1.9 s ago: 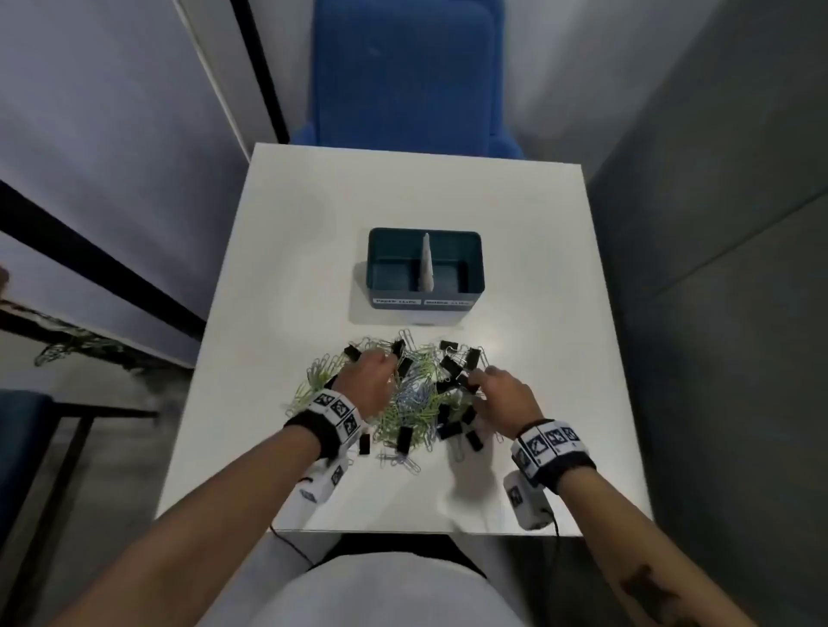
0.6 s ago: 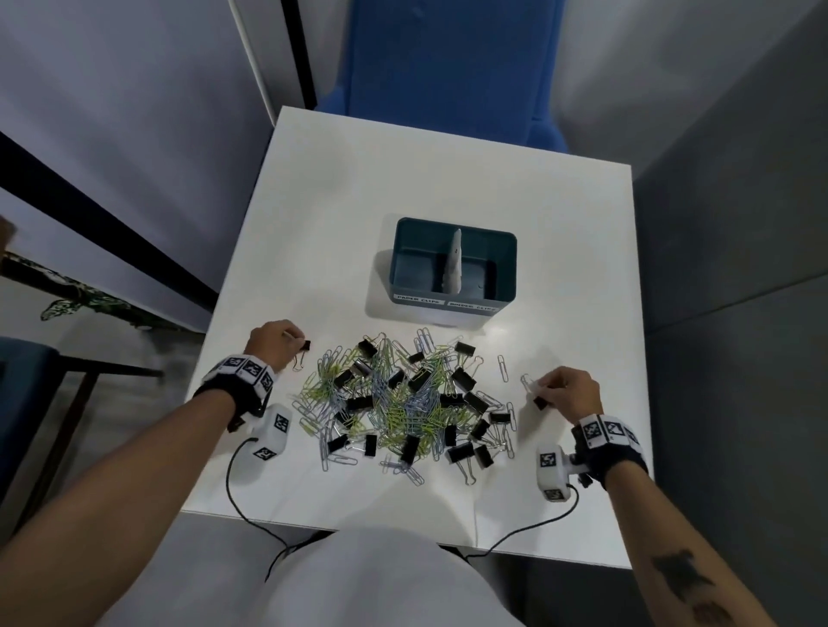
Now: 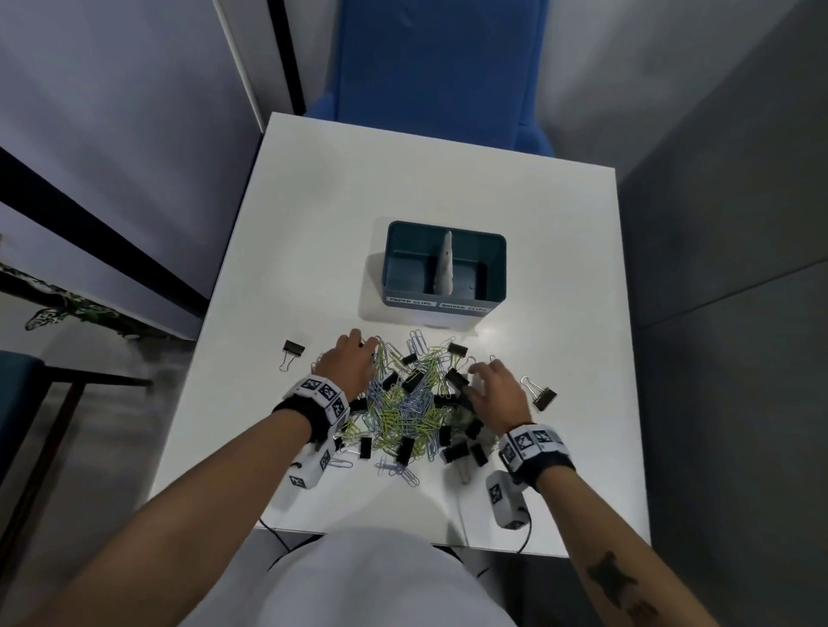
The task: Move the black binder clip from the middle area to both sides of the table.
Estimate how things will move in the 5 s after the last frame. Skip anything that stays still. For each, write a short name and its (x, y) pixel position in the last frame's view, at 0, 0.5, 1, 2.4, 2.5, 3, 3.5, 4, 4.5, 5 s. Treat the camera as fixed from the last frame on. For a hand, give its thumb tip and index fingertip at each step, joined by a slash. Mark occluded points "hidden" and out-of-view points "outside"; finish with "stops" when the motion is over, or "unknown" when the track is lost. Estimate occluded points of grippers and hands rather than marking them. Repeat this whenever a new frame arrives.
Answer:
black binder clip: (364, 344) (385, 367) (259, 402) (253, 408) stops
black binder clip: hidden hidden hidden (376, 370) (376, 370) (379, 360) (383, 370) (264, 380) (267, 389) (267, 389)
black binder clip: (457, 379) (453, 383) (552, 403) (558, 425) stops
black binder clip: hidden hidden hidden (470, 431) (471, 429) (470, 427) (534, 403) (554, 411) stops
left hand: (367, 367)/(371, 344) (383, 376)/(381, 360) (256, 416)/(250, 408) (365, 398)/(364, 398) (362, 399)/(360, 405) (361, 389)/(388, 365) (376, 374)/(379, 369) (270, 382)/(265, 377) (352, 414)/(336, 379) (323, 449)/(287, 400)
right hand: (464, 387)/(470, 374) (453, 391)/(449, 375) (538, 408)/(539, 396) (463, 438)/(469, 429) (461, 438)/(470, 428) (461, 432)/(469, 421) (524, 411)/(526, 402) (549, 421)/(550, 403) (465, 418)/(484, 398) (471, 461)/(493, 417)

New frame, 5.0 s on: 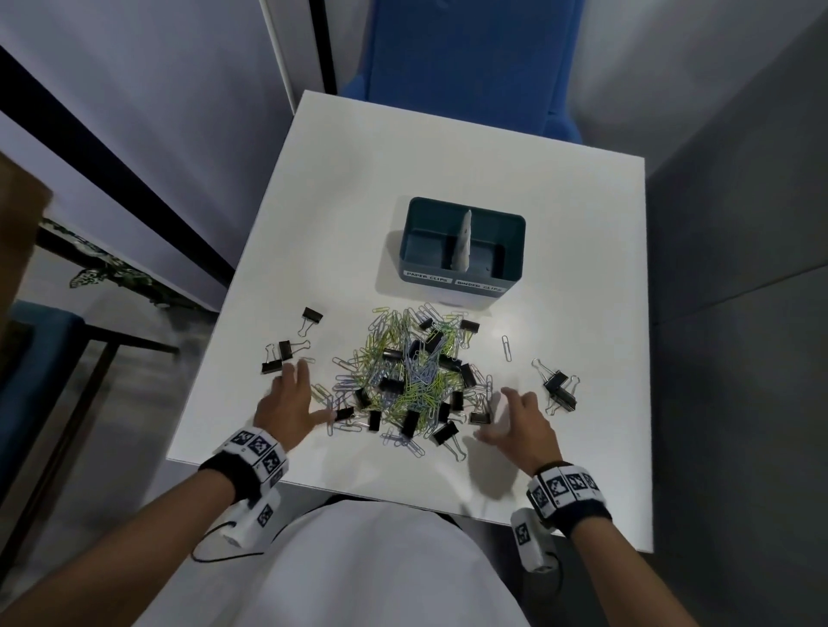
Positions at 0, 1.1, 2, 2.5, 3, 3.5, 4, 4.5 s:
black binder clip: (374, 420) (374, 404) (348, 374) (317, 378) (286, 382) stops
black binder clip: hidden hidden hidden hidden (395, 360) (392, 358) (339, 347) hidden
black binder clip: (444, 433) (444, 417) (489, 407) (511, 411) (534, 416) stops
black binder clip: hidden hidden (474, 400) (474, 400) (464, 400) (487, 367) (488, 397) (522, 384)
left hand: (334, 411)/(303, 364) (366, 414)/(357, 411) (359, 380)/(355, 379) (321, 390)/(316, 373) (381, 399)/(391, 378) (375, 400)/(392, 380) (340, 352)/(348, 345) (337, 356)/(341, 340)
right hand: (476, 435)/(500, 395) (450, 428)/(462, 424) (479, 420)/(484, 397) (516, 420)/(521, 394) (457, 411)/(462, 399) (507, 395)/(510, 387) (522, 393)/(521, 384) (559, 383)/(556, 374)

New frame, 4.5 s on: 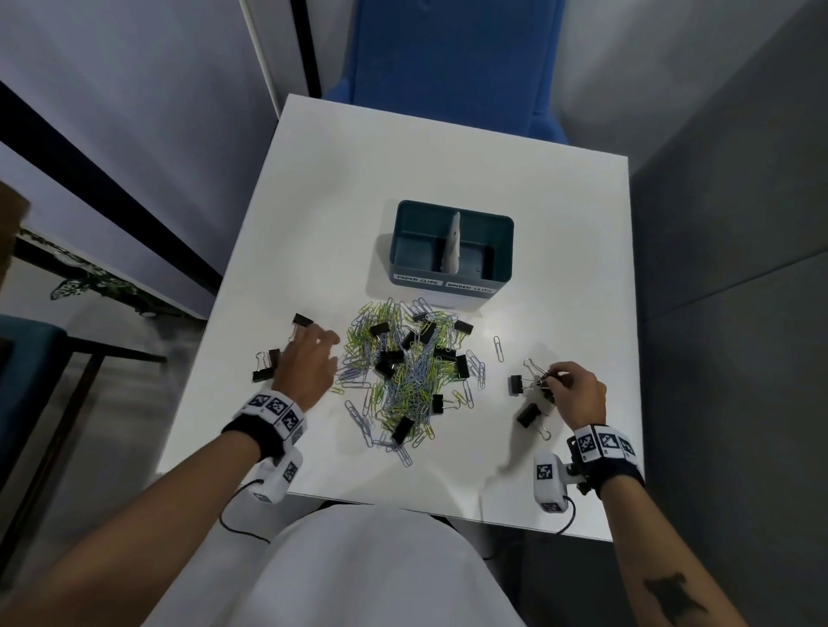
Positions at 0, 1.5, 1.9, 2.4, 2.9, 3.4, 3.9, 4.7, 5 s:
black binder clip: (391, 357) (377, 344) (381, 343) (366, 342) (298, 344) (307, 368) stops
black binder clip: (379, 328) (379, 328) (379, 328) (379, 328) (379, 328) (383, 325) (353, 325) (307, 324) (304, 329)
black binder clip: (554, 378) (597, 369) stops
black binder clip: (462, 366) (541, 379) (531, 380) stops
black binder clip: (463, 327) (463, 327) (463, 327) (463, 327) (463, 327) (471, 320) (472, 347) (538, 362) (529, 357)
left hand: (330, 362)/(334, 346) (385, 359)/(378, 343) (393, 357)/(390, 336) (372, 353)/(374, 336) (294, 357)/(293, 342) (374, 350)/(387, 331) (390, 360)/(397, 341) (310, 325)/(307, 325) (359, 362)/(358, 345)
right hand: (551, 381)/(549, 372) (523, 381)/(537, 371) (440, 376)/(448, 356) (428, 384)/(426, 387) (459, 383)/(453, 373) (475, 358)/(457, 326) (471, 357)/(471, 345) (530, 369)/(531, 364) (479, 366)/(483, 359)

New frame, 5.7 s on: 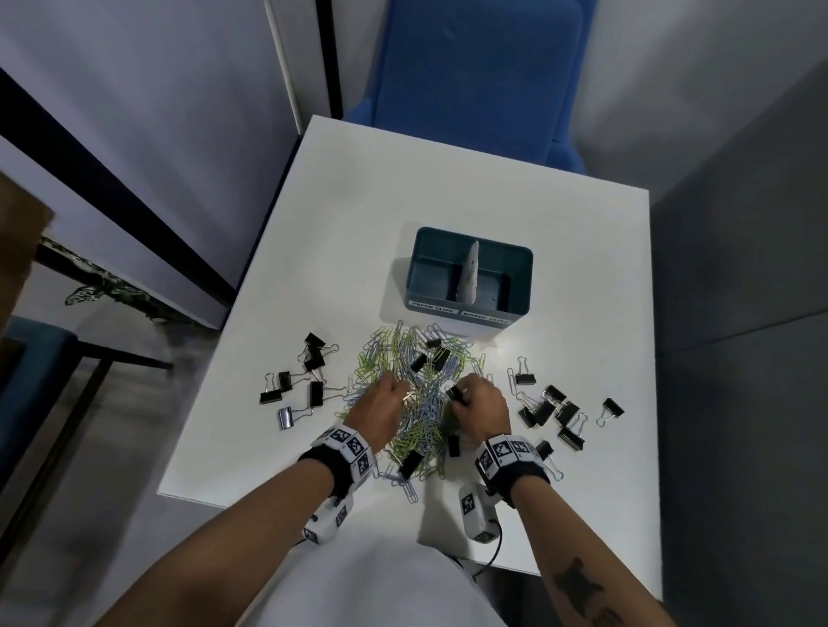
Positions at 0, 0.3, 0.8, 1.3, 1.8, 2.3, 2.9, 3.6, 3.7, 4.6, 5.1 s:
black binder clip: (400, 401) (402, 400) (321, 420) (307, 429) (294, 438) stops
black binder clip: (410, 463) (410, 463) (410, 463) (410, 463) (416, 457) (419, 458) (349, 400) (280, 400) stops
black binder clip: (457, 394) (460, 397) (467, 385) (468, 395) (547, 403) (543, 415) stops
black binder clip: (454, 445) (454, 445) (454, 445) (454, 445) (454, 445) (454, 445) (472, 451) (549, 441) stops
left hand: (395, 413)/(406, 394) (402, 412)/(406, 386) (326, 433)/(327, 412) (314, 455)/(313, 425) (385, 479)/(419, 462) (403, 465)/(419, 447) (352, 406)/(357, 395) (277, 407)/(276, 394) (280, 406)/(279, 393) (396, 418)/(382, 376) (367, 462)/(355, 430)
right hand: (452, 402)/(460, 390) (454, 403)/(464, 387) (469, 394)/(461, 378) (475, 385)/(473, 383) (559, 407)/(551, 399) (468, 463)/(467, 439) (460, 463)/(475, 453) (545, 457)/(554, 437) (543, 452)/(555, 436) (445, 412)/(470, 385) (447, 467)/(467, 455)

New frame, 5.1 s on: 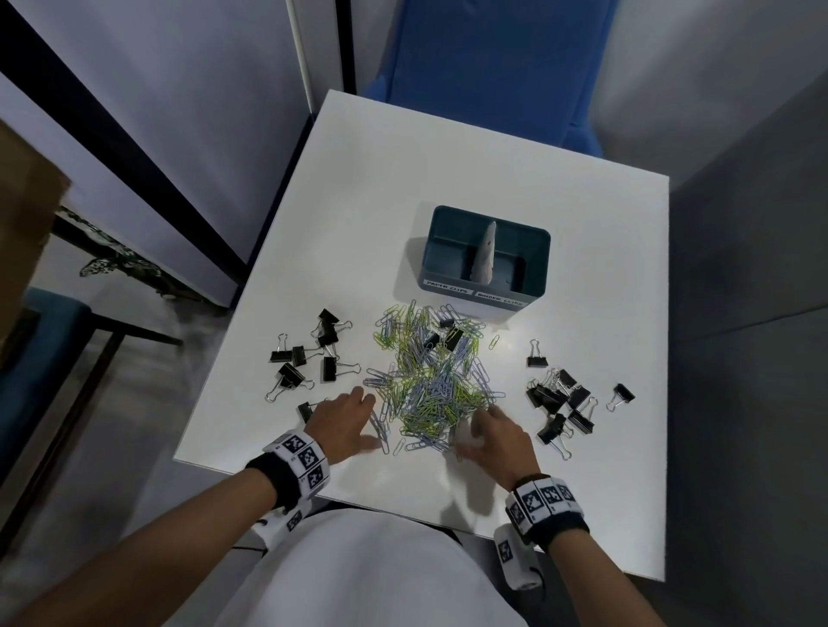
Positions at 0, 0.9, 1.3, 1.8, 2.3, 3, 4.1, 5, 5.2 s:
black binder clip: (432, 341) (432, 341) (432, 341) (432, 341) (439, 350) hidden (350, 311) stops
black binder clip: (453, 339) (453, 339) (453, 339) (453, 339) (458, 344) (457, 350) (454, 359) (513, 370) (552, 387)
left hand: (378, 437)/(366, 406) (410, 438)/(411, 435) (407, 352)/(400, 313) (420, 374)/(429, 334) (423, 365)/(437, 335) (425, 368)/(439, 357) (390, 337)/(390, 322) (427, 353)/(430, 339) (430, 337)/(458, 313)
right hand: (456, 445)/(476, 434) (451, 453)/(478, 401) (451, 431)/(468, 398) (464, 369)/(483, 333) (463, 360)/(469, 341) (453, 361)/(453, 350) (466, 362)/(466, 355) (527, 372)/(526, 358) (565, 386)/(563, 373)

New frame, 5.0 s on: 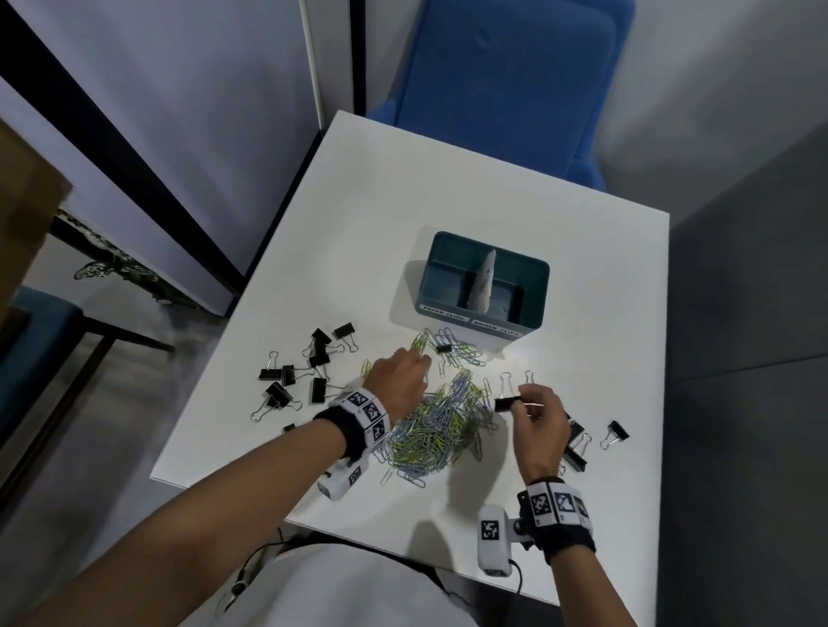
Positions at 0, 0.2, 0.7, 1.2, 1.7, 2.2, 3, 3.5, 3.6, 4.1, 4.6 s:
black binder clip: (444, 348) (448, 342) (407, 352) (363, 363) (317, 375) stops
black binder clip: (506, 403) (545, 422) (551, 423) hidden hidden hidden hidden hidden hidden hidden hidden
left hand: (420, 380)/(423, 365) (424, 363)/(453, 340) (421, 397)/(446, 373) (328, 379)/(331, 361) (391, 406)/(389, 369) (436, 380)/(430, 342) (372, 436)/(369, 399) (383, 445)/(391, 427) (382, 463)/(374, 454) (415, 452)/(400, 457) (453, 381)/(440, 341)
right hand: (520, 405)/(520, 391) (558, 422)/(557, 408) (549, 432)/(546, 420) (474, 415)/(477, 394) (452, 418)/(471, 391) (446, 385)/(462, 366) (440, 428)/(463, 384) (449, 456)/(469, 407) (462, 465)/(487, 428) (448, 449)/(466, 439) (433, 418)/(458, 387)

